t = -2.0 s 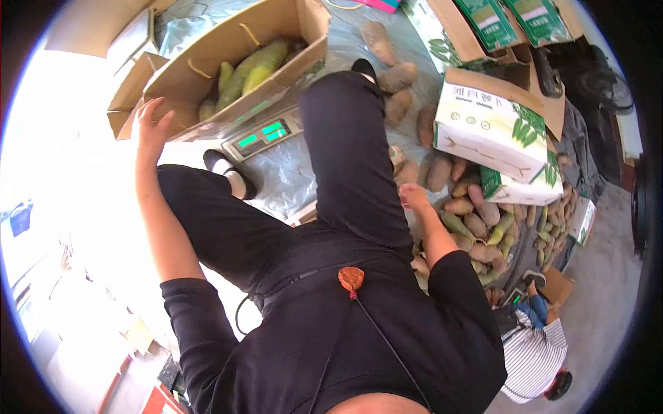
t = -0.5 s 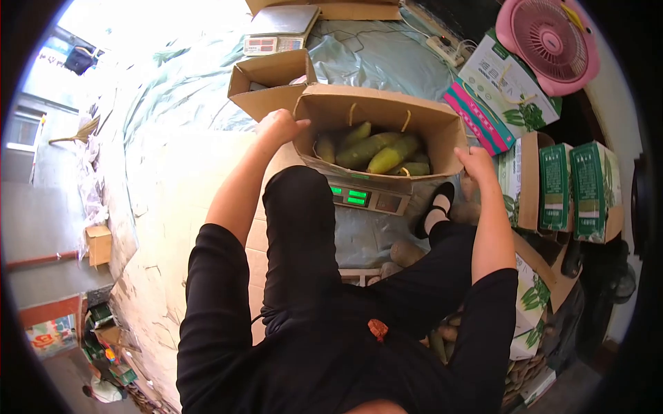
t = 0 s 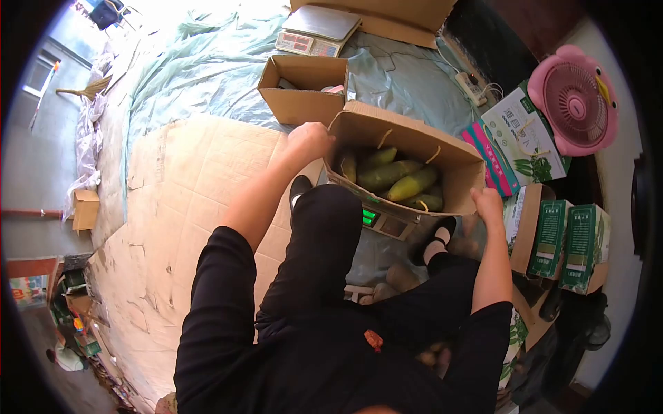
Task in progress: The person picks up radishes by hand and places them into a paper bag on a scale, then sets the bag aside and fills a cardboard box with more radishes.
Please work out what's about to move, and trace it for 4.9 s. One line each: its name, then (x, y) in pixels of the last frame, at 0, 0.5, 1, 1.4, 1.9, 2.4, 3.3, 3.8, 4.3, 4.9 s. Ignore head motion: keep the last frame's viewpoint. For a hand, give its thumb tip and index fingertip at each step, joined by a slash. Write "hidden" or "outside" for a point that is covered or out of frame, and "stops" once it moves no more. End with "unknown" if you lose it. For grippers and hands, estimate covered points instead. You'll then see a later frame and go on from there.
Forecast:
cardboard gift box packed with green radishes: (404, 166) (344, 146) (214, 211) (210, 250) (177, 247) (205, 247) (196, 288) (196, 298) (196, 298) hidden
left hand: (333, 138)/(320, 142) (264, 145)/(256, 151) (173, 251)/(173, 259) (173, 281)/(174, 290) (182, 253)/(172, 242) (272, 204)/(249, 188) (261, 305)/(248, 282) (261, 323)/(251, 306) (259, 310)/(256, 300) (290, 217)/(294, 206)
right hand: (473, 191)/(480, 197) (431, 154)/(443, 162) (256, 171)/(268, 165) (227, 188)/(236, 187) (366, 165)/(368, 166) (416, 192)/(416, 192) (424, 199)/(424, 196) (425, 204)/(426, 200) (452, 223)/(453, 216) (464, 232)/(466, 223)

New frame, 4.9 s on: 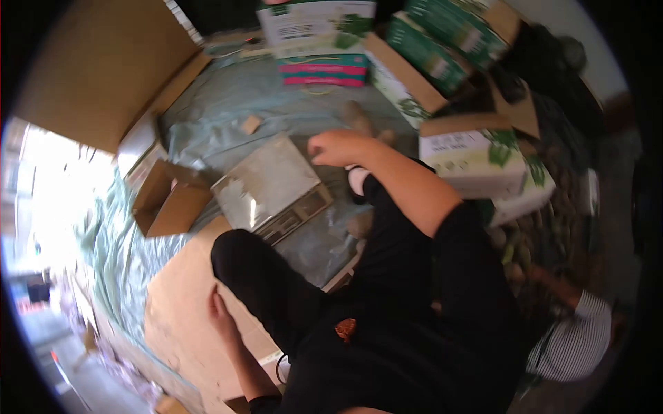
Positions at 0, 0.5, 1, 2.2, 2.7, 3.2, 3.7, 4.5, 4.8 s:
white and green radish gift box: (471, 157) (471, 157) (471, 158) (457, 208) (448, 199) (381, 109) (244, 167) (256, 178) (256, 178)
left hand: (217, 295)/(215, 285) (217, 223)/(213, 211) (216, 221)/(211, 212) (213, 223)/(208, 214) (212, 225)/(206, 216) (208, 230)/(202, 221) (206, 231)/(200, 219) (213, 224)/(208, 214) (216, 222)/(212, 211)
right hand: (316, 164)/(314, 154) (366, 112)/(363, 105) (510, 165)/(523, 157) (473, 197)/(482, 182) (455, 205)/(461, 196) (389, 137)/(393, 127) (260, 196)/(259, 195) (414, 150)/(411, 139) (439, 215)/(439, 211)

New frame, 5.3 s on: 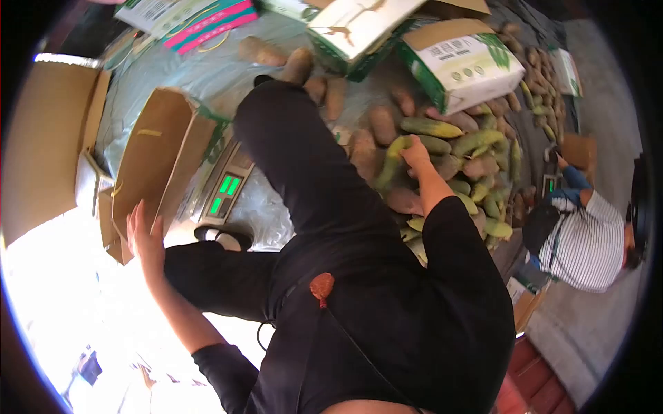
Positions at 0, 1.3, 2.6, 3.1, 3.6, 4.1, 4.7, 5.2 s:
white and green radish gift box: (166, 166) (158, 175) (167, 171) (167, 172) (168, 169) (163, 170) (160, 183) (166, 169)
curved yellow-green radish: (392, 164) (385, 121) hidden hidden hidden (181, 156) stops
brownish green radish: (448, 166) hidden hidden (441, 170) (449, 161) (393, 104) (129, 124) hidden
left hand: (157, 219)/(141, 201) (172, 212)/(166, 205) (175, 211)/(167, 203) (176, 208)/(171, 204) (176, 209)/(172, 204) (174, 213)/(167, 204) (177, 212)/(170, 204) (178, 208)/(171, 202)
right hand: (403, 152)/(412, 136) (384, 128)/(387, 107) (301, 60)/(301, 47) (452, 149)/(467, 152) (441, 158)/(459, 165) (385, 118)/(403, 90) (133, 154)/(120, 107) (182, 106)/(181, 84)

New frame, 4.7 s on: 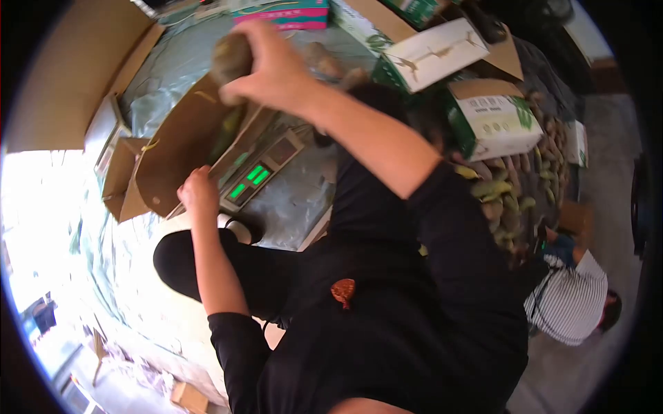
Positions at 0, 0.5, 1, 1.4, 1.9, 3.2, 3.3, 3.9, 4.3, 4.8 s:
white and green radish gift box: (202, 145) (216, 133) (220, 134) (217, 131) (214, 131) (206, 146) (212, 136) (218, 139) stops
long green radish: (459, 182) (459, 182) (459, 182) (448, 180) (438, 184) (242, 76) (248, 98) (253, 90) stops
green radish: (448, 228) (448, 228) (448, 228) (448, 228) (448, 228) (448, 228) (448, 228) (448, 228) (461, 238) (469, 224)
right hand: (227, 92)/(236, 40) (319, 69)/(320, 50) (459, 166)/(463, 164) (453, 192)/(466, 183) (446, 202)/(456, 190) (267, 68)/(266, 36) (274, 63)/(275, 38) (440, 192)/(444, 186) (444, 237)/(444, 220) (455, 211)/(457, 198)

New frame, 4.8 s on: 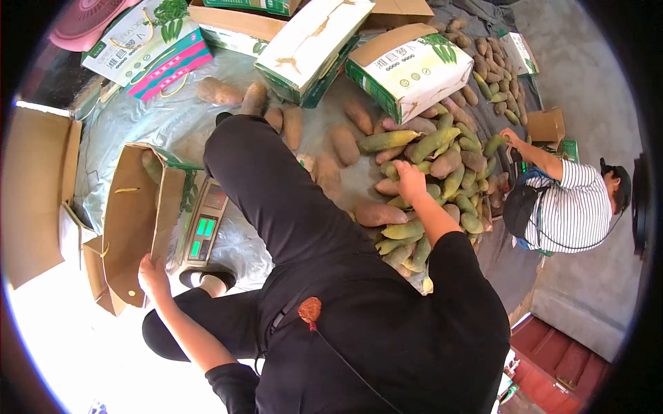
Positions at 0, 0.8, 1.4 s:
white and green radish gift box: (147, 219) (133, 246) (143, 221)
green radish: (425, 188) (116, 196) (150, 228)
right hand: (401, 184)/(398, 170) (104, 205)/(91, 168) (354, 118)/(357, 109)

